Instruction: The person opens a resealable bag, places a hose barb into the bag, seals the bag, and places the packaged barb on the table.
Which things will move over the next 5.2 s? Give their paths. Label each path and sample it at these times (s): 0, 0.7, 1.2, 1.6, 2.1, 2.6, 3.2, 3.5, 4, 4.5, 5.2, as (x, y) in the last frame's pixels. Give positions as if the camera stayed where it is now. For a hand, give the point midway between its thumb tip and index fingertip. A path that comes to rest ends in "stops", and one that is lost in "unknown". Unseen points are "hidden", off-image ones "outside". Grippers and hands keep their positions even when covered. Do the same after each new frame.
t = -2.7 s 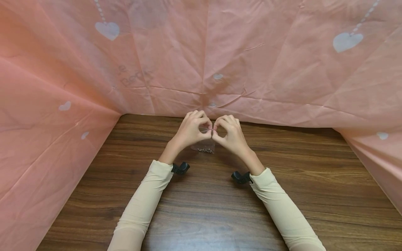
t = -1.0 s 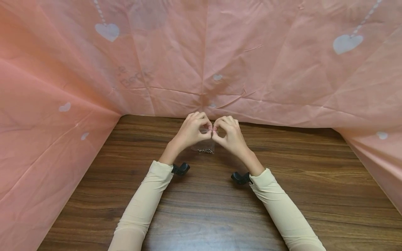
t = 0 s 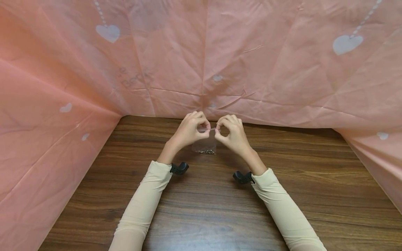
clear resealable bag with small metal parts: (204, 142) (205, 142) (206, 141) (206, 141) (207, 142) (208, 140) (211, 139) (212, 139) (212, 139) stops

